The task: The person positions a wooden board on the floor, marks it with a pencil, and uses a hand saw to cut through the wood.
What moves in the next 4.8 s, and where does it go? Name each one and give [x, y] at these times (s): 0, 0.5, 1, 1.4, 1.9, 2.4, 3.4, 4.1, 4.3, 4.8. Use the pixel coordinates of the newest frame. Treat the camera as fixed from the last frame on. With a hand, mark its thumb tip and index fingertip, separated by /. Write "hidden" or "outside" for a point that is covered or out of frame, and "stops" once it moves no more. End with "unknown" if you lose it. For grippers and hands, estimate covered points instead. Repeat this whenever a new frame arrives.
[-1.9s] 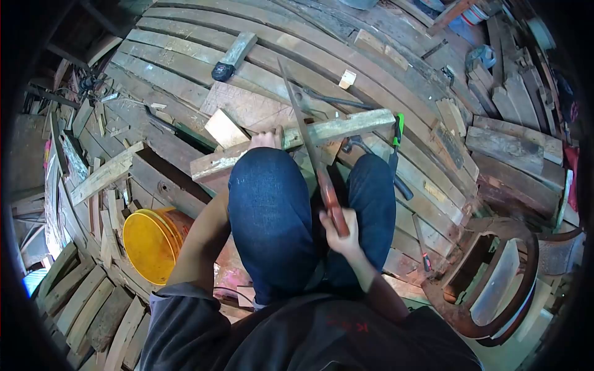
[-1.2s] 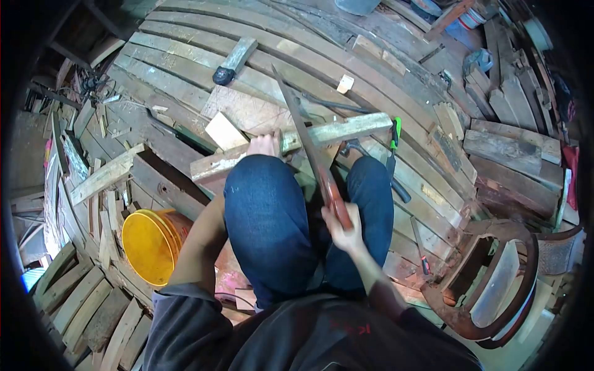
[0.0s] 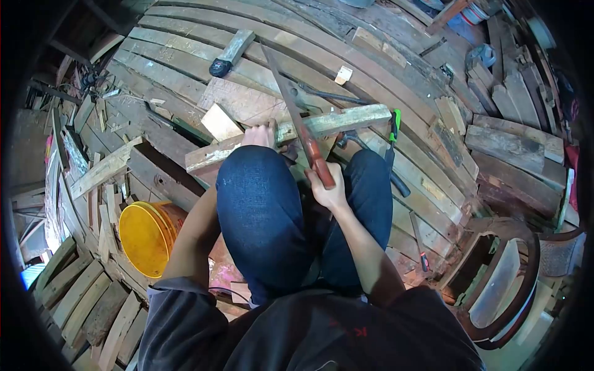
hand saw with red-brown handle: [298, 121] [300, 120] [298, 121] [294, 112] [295, 120] [298, 119] [301, 123] [308, 146] [299, 120] [344, 151]
right hand: [307, 171]/[314, 178] [309, 167]/[317, 177] [308, 171]/[314, 176] [306, 155]/[312, 162] [307, 172]/[314, 176] [310, 170]/[317, 177] [312, 175]/[320, 184] [319, 208]/[326, 214] [308, 168]/[315, 173] [357, 219]/[366, 228]

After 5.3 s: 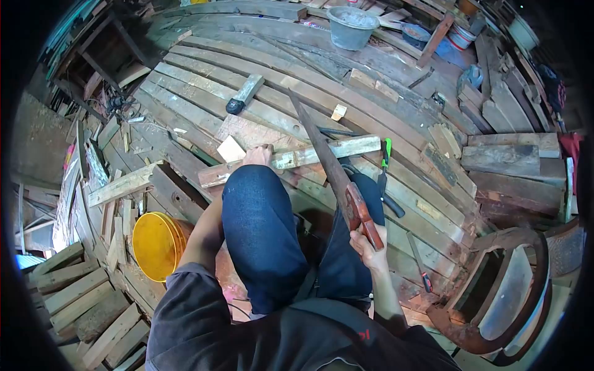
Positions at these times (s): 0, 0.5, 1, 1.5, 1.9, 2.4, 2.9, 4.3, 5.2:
hand saw with red-brown handle: [334, 171] [314, 177] [310, 176] [308, 182] [310, 180] [309, 187] [310, 186] [305, 177] [299, 167]
left hand: [280, 172]/[269, 152] [282, 175]/[273, 155] [280, 173]/[269, 156] [277, 173]/[270, 157] [273, 162]/[269, 159] [273, 171]/[270, 159] [276, 174]/[270, 162] [276, 175]/[273, 156] [274, 166]/[271, 161]
right hand: [352, 233]/[360, 241] [328, 231]/[337, 237] [323, 235]/[330, 239] [321, 241]/[328, 244] [324, 240]/[329, 246] [320, 243]/[325, 249] [319, 238]/[325, 246] [313, 219]/[320, 230] [307, 209]/[315, 217]

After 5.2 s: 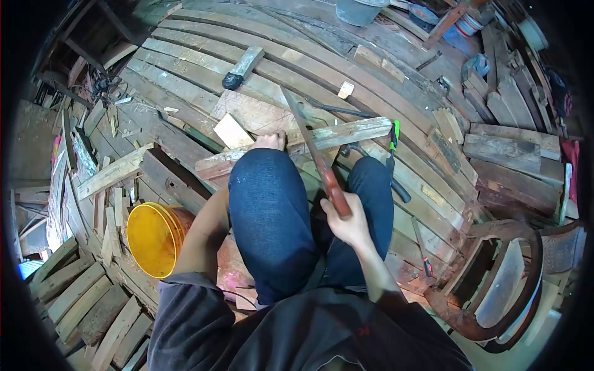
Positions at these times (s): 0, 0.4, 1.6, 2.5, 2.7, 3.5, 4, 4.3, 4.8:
hand saw with red-brown handle: [316, 154] [318, 155] [328, 167] [331, 157] [335, 154] [338, 142] [340, 141] [346, 144] [352, 145]
weathered wooden beam with white paint: [293, 144] [294, 143] [295, 143] [295, 144] [295, 142] [297, 132] [298, 129] [299, 130] [294, 120]
left hand: [280, 148]/[277, 142] [278, 151]/[278, 137] [282, 147]/[276, 145] [290, 160]/[276, 137] [289, 159]/[277, 134] [283, 144]/[270, 134] [287, 143]/[281, 123] [290, 145]/[283, 121] [283, 114]/[273, 116]
right hand: [325, 201]/[334, 209] [332, 208]/[340, 213] [341, 225]/[349, 233] [344, 207]/[350, 215] [350, 206]/[355, 214] [353, 191]/[360, 199] [354, 187]/[364, 196] [358, 187]/[365, 195] [365, 189]/[370, 197]

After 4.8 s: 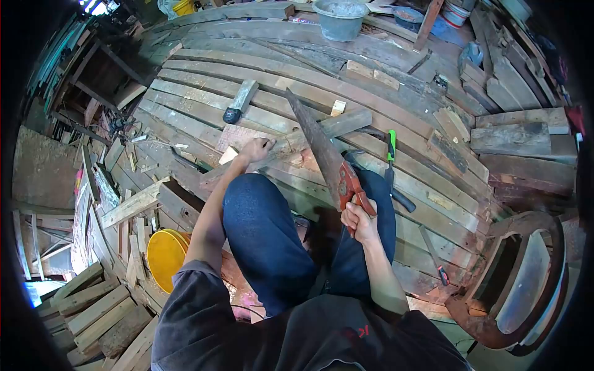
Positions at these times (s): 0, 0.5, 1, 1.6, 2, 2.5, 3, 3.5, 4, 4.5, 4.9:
hand saw with red-brown handle: [331, 162] [329, 162] [329, 165] [326, 163] [313, 178] [322, 185] [328, 194] [328, 199] [334, 205] [312, 200] [306, 206]
weathered wooden beam with white paint: [288, 146] [287, 147] [288, 149] [292, 166] [291, 170] [293, 172] [294, 176] [294, 178] [295, 183] [284, 175] [281, 175]
left hand: [276, 142]/[269, 144] [282, 155]/[268, 144] [287, 157]/[271, 152] [282, 181]/[274, 160] [288, 184]/[274, 167] [293, 184]/[275, 162] [294, 191]/[282, 174] [293, 191]/[284, 173] [293, 193]/[284, 174] [276, 189]/[261, 166] [277, 189]/[268, 166]
right hand: [348, 204]/[356, 211] [345, 203]/[354, 211] [341, 210]/[352, 216] [347, 215]/[356, 222] [335, 228]/[341, 233] [346, 235]/[352, 239] [357, 255]/[369, 258] [359, 263]/[372, 267] [369, 260]/[378, 268] [342, 253]/[350, 259] [327, 262]/[330, 267]

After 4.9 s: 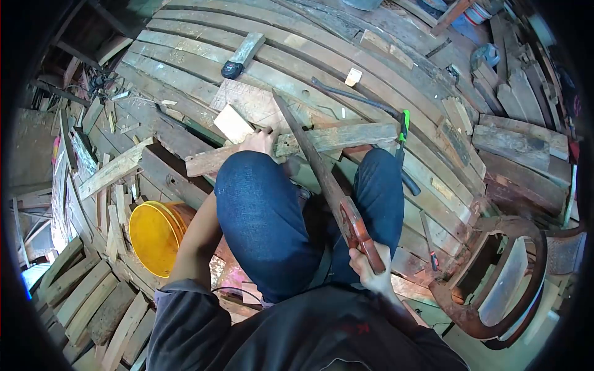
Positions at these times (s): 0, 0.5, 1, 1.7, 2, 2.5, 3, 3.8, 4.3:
hand saw with red-brown handle: [329, 185] [324, 189] [322, 181] [314, 171] [321, 185] [319, 167] [316, 161] [318, 166] [316, 154]
right hand: [350, 251]/[353, 256] [337, 262]/[340, 265] [336, 250]/[340, 254] [325, 239]/[332, 247] [334, 254]/[341, 260] [330, 228]/[335, 237] [323, 219]/[329, 226] [328, 230]/[332, 236] [328, 218]/[332, 215]

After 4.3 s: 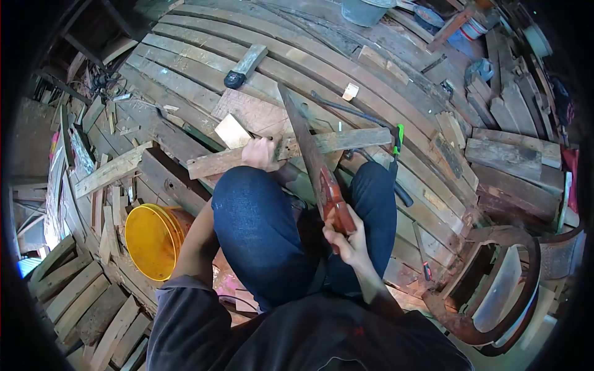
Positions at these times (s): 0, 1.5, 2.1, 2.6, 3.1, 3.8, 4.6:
hand saw with red-brown handle: [315, 163] [315, 172] [327, 192] [313, 168] [311, 166] [303, 149] [303, 145]
right hand: [325, 224]/[328, 221] [321, 231]/[323, 231] [340, 258]/[339, 257] [318, 221]/[322, 223] [314, 222]/[317, 220] [313, 206]/[317, 209] [313, 201]/[315, 205]

